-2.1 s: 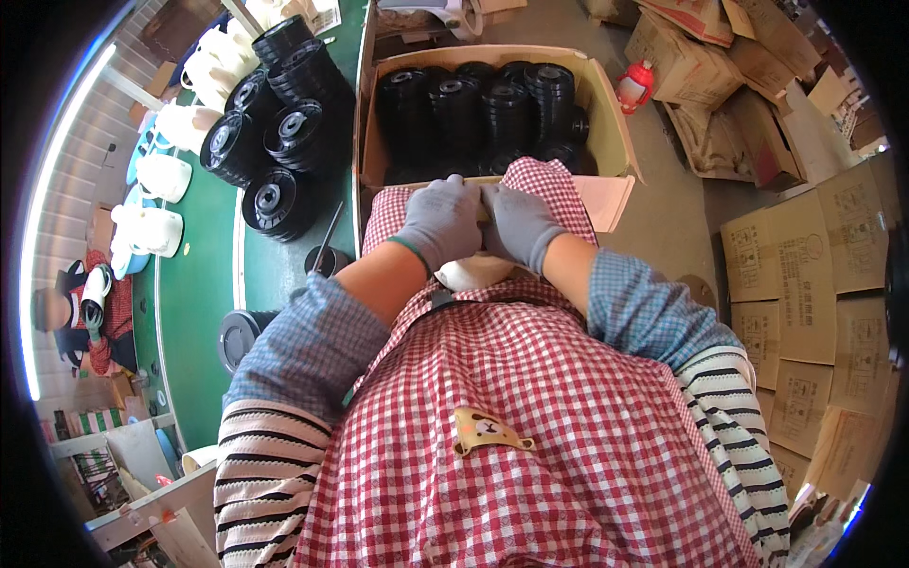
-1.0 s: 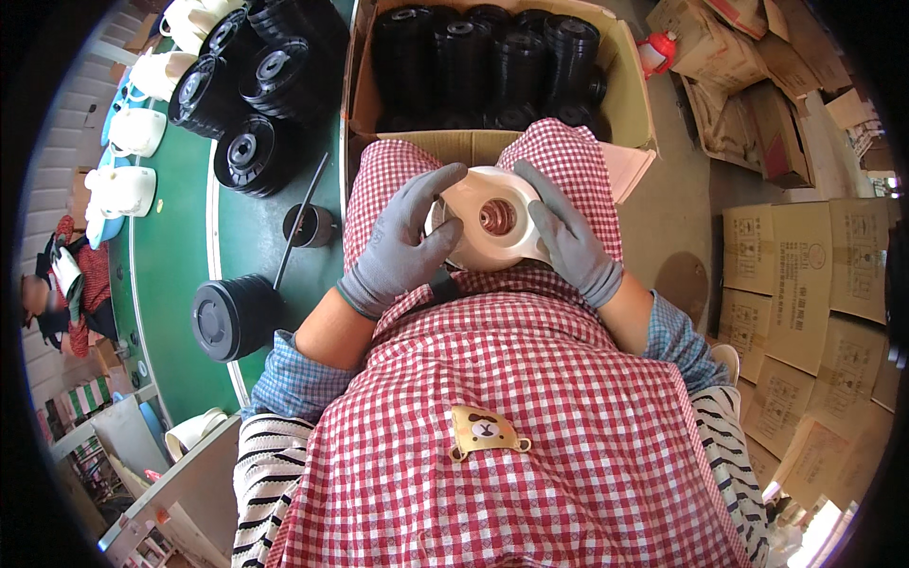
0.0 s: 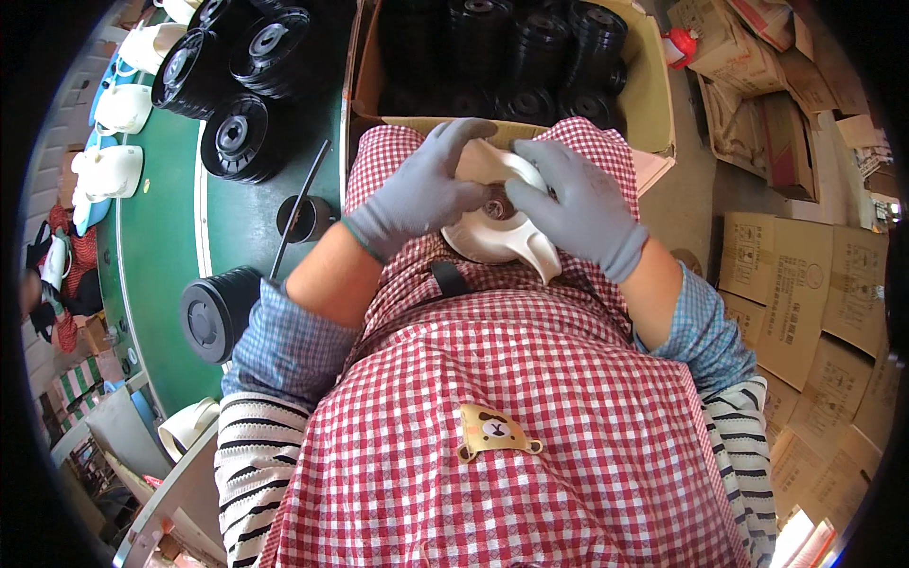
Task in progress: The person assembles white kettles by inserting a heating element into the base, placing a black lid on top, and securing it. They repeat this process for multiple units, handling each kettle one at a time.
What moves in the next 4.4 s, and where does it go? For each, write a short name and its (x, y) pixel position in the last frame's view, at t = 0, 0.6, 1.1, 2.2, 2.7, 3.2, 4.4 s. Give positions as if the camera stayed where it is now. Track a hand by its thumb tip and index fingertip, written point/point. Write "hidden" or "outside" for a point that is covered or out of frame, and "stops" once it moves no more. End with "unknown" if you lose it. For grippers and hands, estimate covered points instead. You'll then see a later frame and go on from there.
white kettle with floral print: (497, 213) (503, 231) (484, 210) (503, 198) (509, 210) (509, 205) (484, 200)
left hand: (479, 194)/(485, 128) (496, 199)/(486, 151) (431, 160)/(450, 142) (483, 256)/(492, 204) (483, 259)/(499, 214) (493, 275)/(473, 165) (438, 283)/(424, 193)
right hand: (512, 192)/(519, 148) (493, 210)/(511, 159) (531, 267)/(555, 187) (514, 258)/(517, 202) (521, 253)/(520, 231) (515, 264)/(547, 150) (497, 107)/(500, 133)

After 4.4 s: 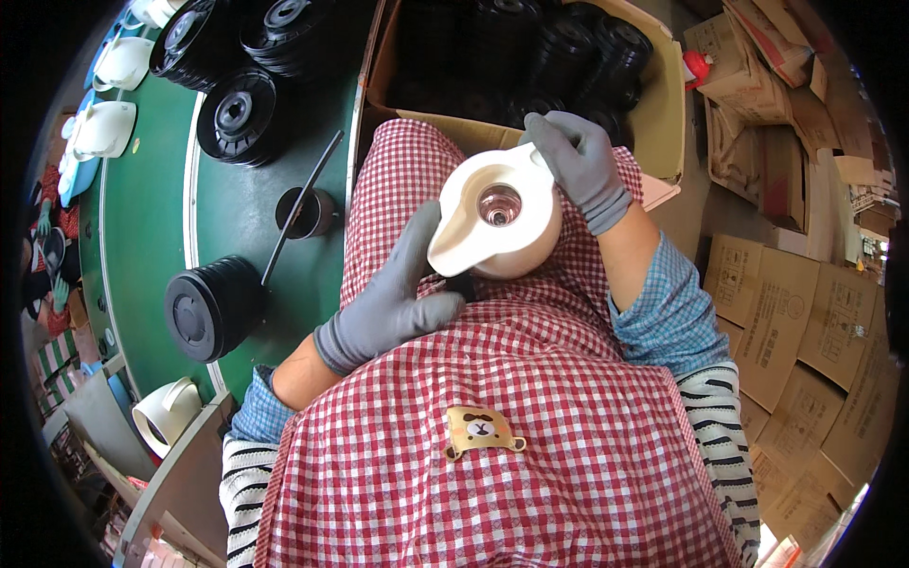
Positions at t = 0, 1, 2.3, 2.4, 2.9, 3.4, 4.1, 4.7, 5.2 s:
white kettle with floral print: (501, 216) (503, 243) (511, 236) (508, 235) (534, 238) (536, 235) (533, 232) (530, 239) (537, 237)
left hand: (459, 307)/(442, 204) (492, 201)/(487, 132) (515, 194)/(514, 148) (515, 187)/(516, 145) (520, 304)/(524, 176) (512, 303)/(509, 181) stops
right hand: (528, 123)/(525, 148) (506, 199)/(514, 158) (530, 194)/(536, 184) (520, 198)/(534, 167) (579, 234)/(565, 190) (571, 221)/(555, 176) (544, 296)/(548, 260) (531, 303)/(546, 261) (544, 252)/(546, 160)

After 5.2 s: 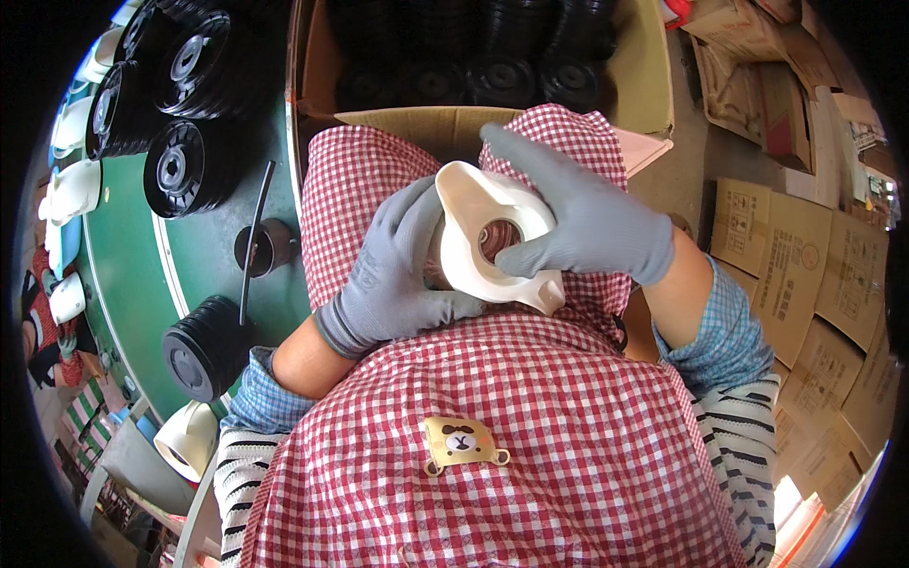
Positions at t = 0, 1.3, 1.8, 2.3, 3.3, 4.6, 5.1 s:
white kettle with floral print: (493, 239) (466, 244) (393, 266) hidden (79, 135) stops
white kettle with floral print: (187, 439) (187, 439) (187, 439) (187, 439) (187, 439) (423, 143) (364, 168)
left hand: (481, 315)/(454, 183) (403, 262)/(382, 240) (430, 285)/(423, 241) (55, 280)/(51, 273) (120, 293)/(102, 295) (246, 364)/(164, 318) (235, 286)/(243, 224)
right hand: (501, 257)/(494, 144) (495, 267)/(520, 280) (416, 251)/(434, 225) (492, 125)/(478, 125) (480, 105)/(470, 105) (350, 195)/(328, 146) (229, 386)/(208, 290)

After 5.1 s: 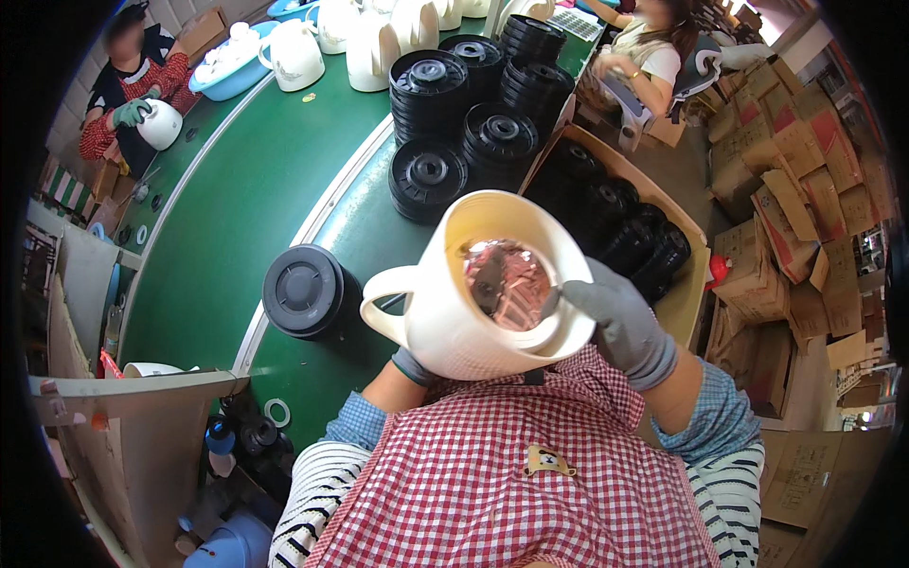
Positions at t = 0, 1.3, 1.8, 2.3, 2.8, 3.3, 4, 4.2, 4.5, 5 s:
white kettle with floral print: (490, 288) (374, 356) (413, 265) (422, 272) (444, 296) (473, 312) (465, 299) (463, 310) (537, 325) (489, 303)
round black lid: (428, 172) (487, 192) (570, 393) (582, 404) (685, 343) (673, 348) (685, 343) (680, 357) (669, 388) (663, 331)
left hand: (451, 277)/(481, 252) (356, 303)/(382, 279) (449, 291)/(486, 266) (451, 281)/(481, 260) (496, 281)/(525, 270) (513, 288)/(540, 282) (496, 303)/(491, 254) (494, 303)/(508, 271) (515, 298)/(534, 267) (481, 273)/(512, 261)
right hand: (588, 298)/(551, 261) (515, 188)/(518, 170) (573, 423)/(542, 384) (581, 446)/(533, 366) (634, 402)/(664, 282) (621, 410)/(650, 298) (658, 366)/(648, 280) (601, 424)/(664, 317) (605, 429)/(662, 362) (613, 380)/(639, 271)

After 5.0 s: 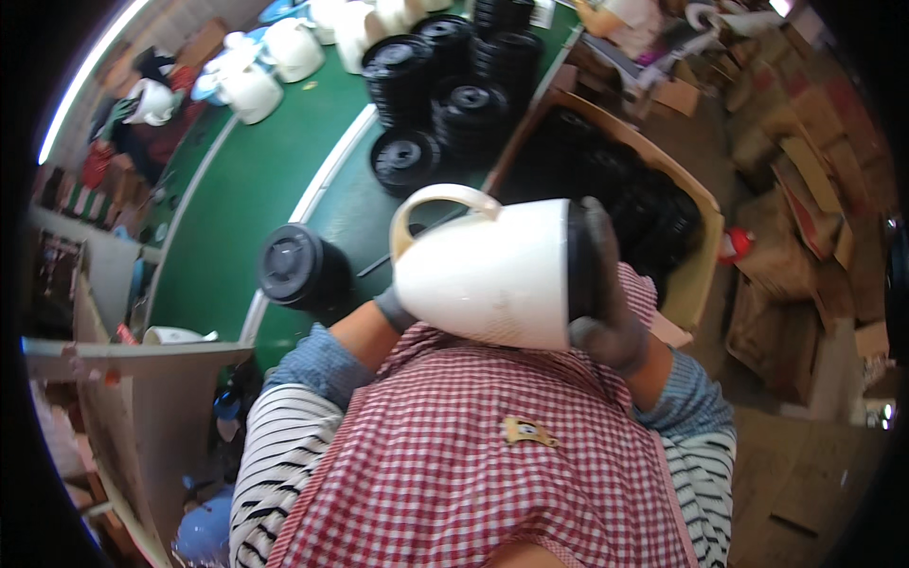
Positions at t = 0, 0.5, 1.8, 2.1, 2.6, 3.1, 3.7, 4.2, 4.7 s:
white kettle with floral print: (486, 274) (471, 262) (231, 363) (240, 338) (235, 315) (204, 222) (206, 216) (191, 254) (317, 280)
round black lid: (582, 274) (570, 247) (228, 362) (237, 333) (231, 305) (188, 179) (195, 173) (180, 224) (333, 251)
stack of smooth-topped black lids: (304, 270) (304, 270) (282, 250) (300, 262) (277, 247) (267, 199) (254, 192) stops
left hand: (446, 236)/(480, 224) (429, 251)/(433, 220) (210, 321)/(216, 296) (215, 322)/(223, 296) (232, 302)/(239, 284) (215, 223)/(208, 229) (213, 226)/(204, 235) (180, 258)/(180, 242) (268, 267)/(305, 228)
right hand: (563, 341)/(588, 218) (598, 233)/(549, 188) (297, 251)/(291, 215) (317, 218)/(313, 237) (295, 211)/(291, 216) (277, 177)/(308, 169) (282, 197)/(287, 185) (335, 189)/(340, 175) (361, 311)/(300, 211)

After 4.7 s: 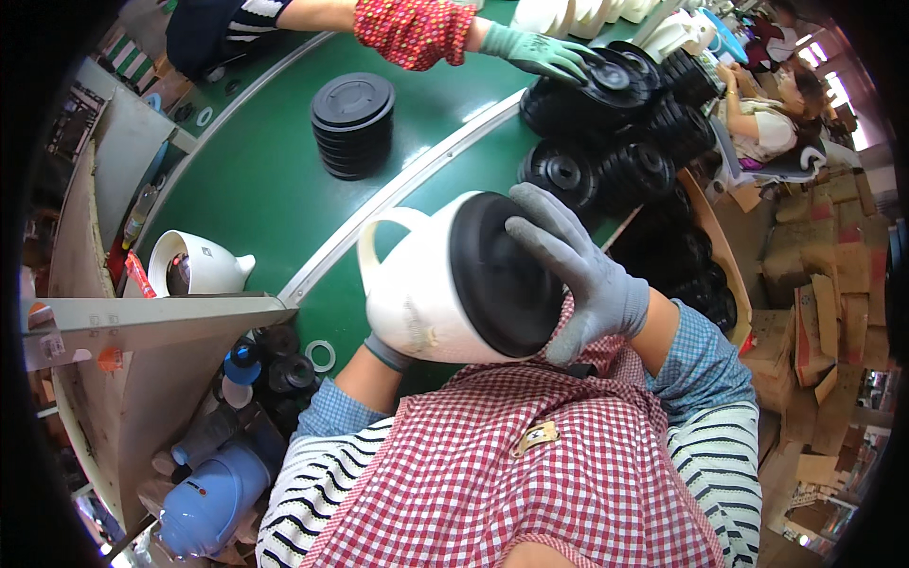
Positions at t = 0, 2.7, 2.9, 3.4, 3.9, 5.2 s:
white kettle with floral print: (440, 281) hidden (402, 242) (412, 278) (416, 276) (475, 268)
round black lid: (506, 274) hidden (417, 235) (458, 273) (466, 267) (558, 263)
stack of ribbed black lids: (575, 97) (534, 89) (492, 60) (387, 56) (369, 57) (369, 57)
right hand: (549, 370)/(507, 220) (563, 100)/(558, 88) (513, 71)/(516, 70) (401, 59)/(430, 64) (398, 80)/(396, 112) (608, 350)/(610, 222)

